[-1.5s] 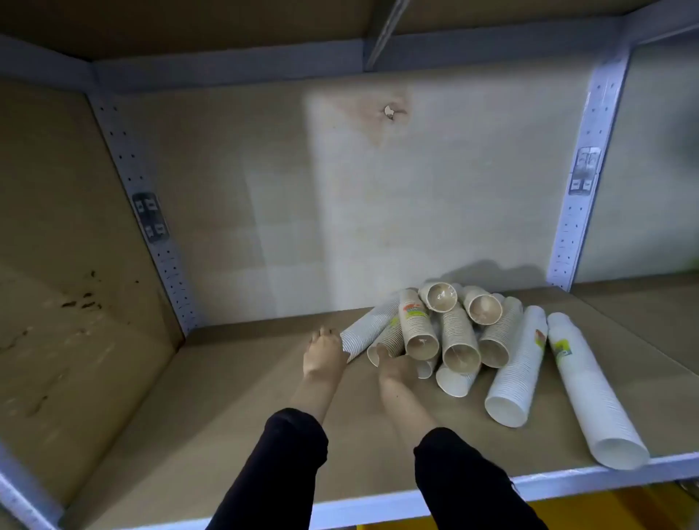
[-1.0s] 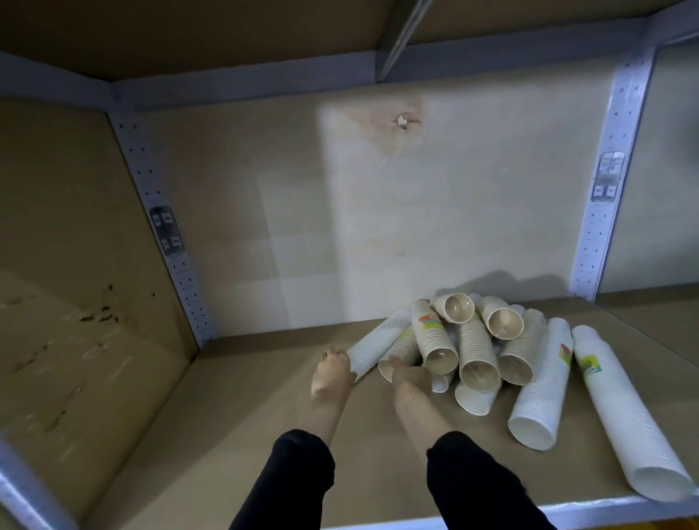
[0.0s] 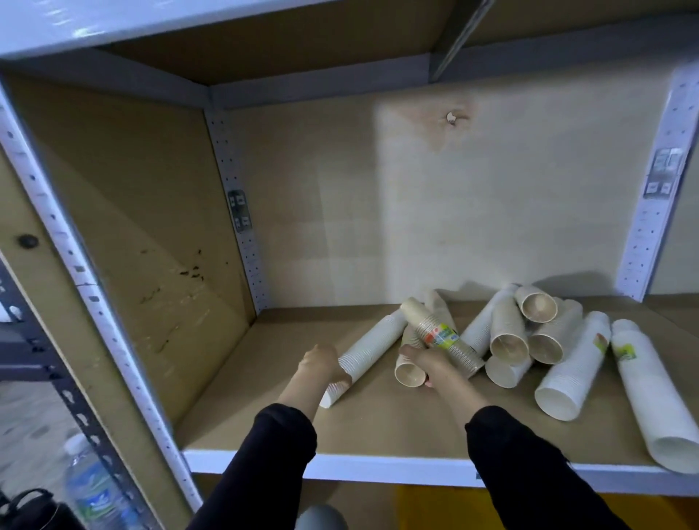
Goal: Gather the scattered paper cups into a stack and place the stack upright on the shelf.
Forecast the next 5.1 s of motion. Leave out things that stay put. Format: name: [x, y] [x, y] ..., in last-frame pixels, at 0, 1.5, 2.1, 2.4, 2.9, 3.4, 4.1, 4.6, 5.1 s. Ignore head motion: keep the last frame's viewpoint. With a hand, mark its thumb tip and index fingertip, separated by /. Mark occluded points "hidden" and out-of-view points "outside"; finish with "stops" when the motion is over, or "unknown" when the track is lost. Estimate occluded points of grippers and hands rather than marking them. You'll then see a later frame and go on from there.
tall white cup stack: [366, 353] [251, 301] stops
short beige cup stack: [412, 356] [323, 321] stops
short beige cup stack: [441, 337] [441, 337] [441, 337] [441, 337] [391, 382] [393, 353] [370, 310] stops
short beige cup stack: [439, 309] [439, 309] [439, 309] [439, 309] [433, 316] [433, 312] [410, 292] [405, 286] [405, 286]
left hand: [350, 381]/[329, 363] [272, 333]/[244, 327] [271, 363]/[259, 357] [350, 357]/[334, 368] [383, 352]/[371, 366] [395, 330]/[381, 339] [383, 312]/[355, 300] [374, 324]/[356, 312] [437, 318]/[435, 313]
right hand: [397, 348]/[418, 357] [316, 351]/[340, 335] [350, 331]/[362, 313] [402, 312]/[409, 309] [425, 314]/[440, 317] [424, 310]/[440, 315] [399, 318]/[420, 309] [418, 309]/[438, 303] [476, 294]/[490, 282]

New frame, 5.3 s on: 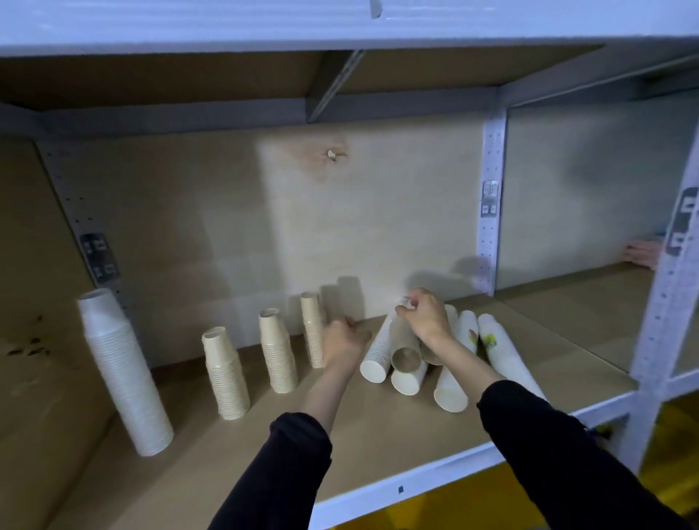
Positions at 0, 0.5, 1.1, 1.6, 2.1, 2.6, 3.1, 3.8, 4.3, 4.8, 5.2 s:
short beige cup stack: [404, 348] [405, 347] [394, 343] [325, 352] [255, 393] [252, 402] [250, 403] [237, 381] stops
short beige cup stack: [407, 306] [421, 314] [421, 318] [369, 312] [325, 355] [324, 363] [323, 373] [315, 367] stops
tall white cup stack: [380, 350] [380, 350] [380, 350] [380, 350] [380, 350] [380, 350] [380, 350] [380, 350] [380, 350] [393, 329] [392, 333]
tall white cup stack: [411, 377] [411, 377] [411, 377] [411, 377] [411, 377] [411, 377] [411, 377] [411, 377] [411, 377] [409, 340] [409, 343]
left hand: [368, 334]/[362, 337] [403, 318]/[385, 324] [402, 331]/[389, 337] [338, 365]/[307, 353] [272, 412]/[239, 399] [269, 420]/[235, 406] [267, 433]/[234, 420] [354, 432]/[340, 414] [396, 340]/[386, 329] [399, 322]/[386, 321] [402, 318]/[390, 325]
right hand: [399, 306]/[408, 295] [421, 294]/[436, 305] [408, 306]/[417, 311] [364, 324]/[371, 328] [316, 394]/[340, 372] [316, 405]/[339, 380] [314, 417]/[338, 397] [376, 391]/[384, 378] [419, 329]/[429, 329] [411, 318]/[411, 322] [411, 316]/[412, 319]

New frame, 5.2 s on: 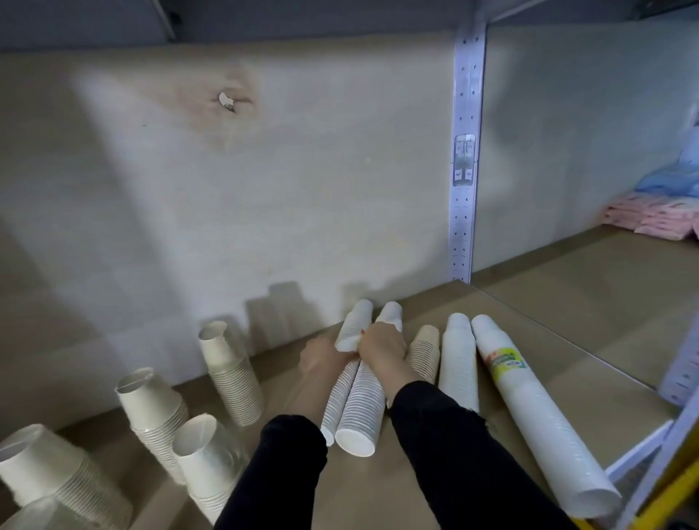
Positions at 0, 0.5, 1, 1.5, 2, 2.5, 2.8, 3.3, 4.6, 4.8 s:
tall white cup stack: [346, 361] [334, 300] [322, 298] [314, 303] [317, 310] stops
tall white cup stack: [369, 385] [375, 293] [362, 288] stops
tall white cup stack: [459, 369] [459, 369] [459, 369] [459, 369] [459, 369] [432, 370] [442, 387] [505, 298] [488, 306] [488, 306]
tall white cup stack: [541, 413] [541, 413] [541, 413] [541, 413] [510, 415] [503, 411] [508, 408] [563, 297] [570, 298] [570, 298]
left hand: [359, 338]/[342, 354] [341, 308]/[313, 306] [339, 314]/[306, 309] [340, 338]/[303, 326] [429, 362]/[402, 340] [434, 366]/[415, 347] [463, 383]/[428, 355] [514, 328]/[477, 294] [470, 416]/[451, 371] [462, 443]/[446, 403]
right hand: [371, 333]/[373, 333] [359, 285]/[389, 270] [355, 298]/[378, 274] [381, 315]/[399, 291] [475, 355]/[490, 340] [473, 382]/[499, 383] [476, 377]/[497, 376] [540, 313]/[576, 294] [554, 420]/[555, 407] [518, 435]/[521, 418]

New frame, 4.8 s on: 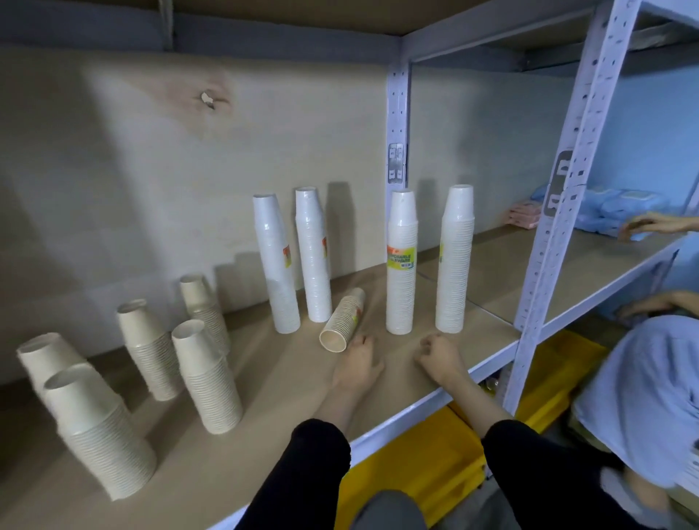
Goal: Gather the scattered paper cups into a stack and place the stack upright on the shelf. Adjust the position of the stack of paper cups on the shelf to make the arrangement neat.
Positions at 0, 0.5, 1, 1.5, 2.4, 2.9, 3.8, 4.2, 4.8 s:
short beige cup stack: [342, 320] [342, 320] [338, 320] [334, 300] [340, 306] [340, 307] stops
left hand: [381, 360]/[373, 337] [319, 378]/[313, 363] [327, 362]/[313, 343] [327, 362]/[313, 342] [324, 354]/[315, 334] [291, 232]/[293, 215] [266, 198]/[266, 195] stops
right hand: [419, 353]/[424, 345] [342, 321]/[361, 332] [332, 309]/[350, 320] [326, 315]/[343, 306] [332, 318]/[358, 303] [343, 264]/[348, 252] [331, 271]/[334, 267] stops

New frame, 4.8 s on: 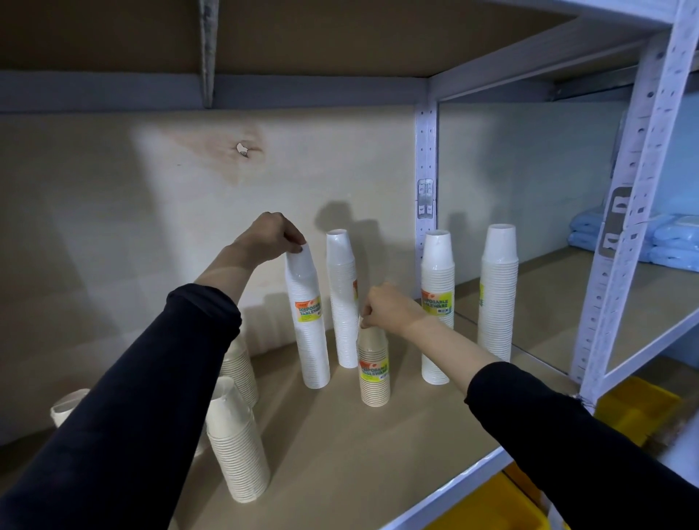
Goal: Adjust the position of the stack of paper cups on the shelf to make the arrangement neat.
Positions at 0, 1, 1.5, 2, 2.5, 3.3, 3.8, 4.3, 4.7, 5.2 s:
short beige cup stack: [241, 368] [241, 368] [241, 368] [241, 368] [241, 368] [241, 368] [241, 368] [241, 368] [241, 368] [203, 364]
tall white cup stack: [498, 295] [497, 310] [498, 307] [499, 307] [502, 306] [503, 303] [499, 310] stops
left hand: [295, 248]/[300, 240] [339, 227]/[337, 215] [343, 234]/[336, 235] [341, 236]/[344, 229] [346, 237]/[345, 229] [348, 233]/[349, 226] [293, 247]/[297, 240] [155, 290]/[160, 280] [139, 319]/[149, 308] [173, 353]/[162, 348]
right hand: [362, 320]/[366, 311] [473, 220]/[473, 213] [497, 231]/[499, 222] [499, 237]/[497, 227] [500, 234]/[492, 223] [497, 228]/[492, 224] [400, 250]/[397, 244] [282, 290]/[280, 282] [249, 311]/[246, 306] [210, 332]/[218, 321]

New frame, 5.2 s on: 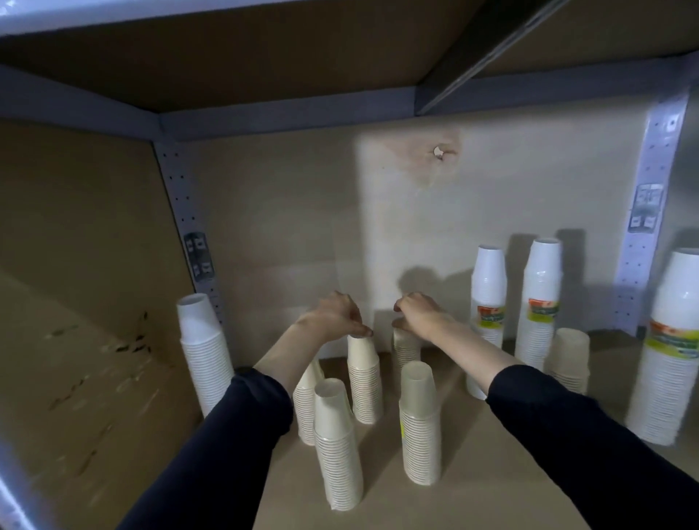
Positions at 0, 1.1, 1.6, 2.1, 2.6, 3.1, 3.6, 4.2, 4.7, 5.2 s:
short beige cup stack: [365, 378] [361, 372] [361, 373] [358, 370] [357, 372] [358, 398] stops
short beige cup stack: [406, 345] [406, 354] [406, 355] [399, 359] stops
short beige cup stack: [339, 445] [339, 445] [339, 445] [339, 445] [339, 445] [339, 445] [338, 447] [332, 444] [337, 441] [357, 440]
left hand: [371, 330]/[358, 323] [366, 330]/[363, 324] [365, 330]/[364, 323] [356, 328]/[360, 325] [353, 331]/[362, 324] [361, 353]/[348, 354] [343, 381]/[332, 370] [323, 397]/[331, 384] [337, 385]/[337, 375] [337, 395]/[348, 386]
right hand: [395, 318]/[399, 310] [413, 324]/[404, 316] [402, 327]/[398, 316] [409, 330]/[398, 321] [410, 328]/[403, 323] [396, 351]/[405, 350] [401, 375]/[410, 365] [416, 383]/[407, 374] [415, 382]/[408, 371] [423, 387]/[413, 380]

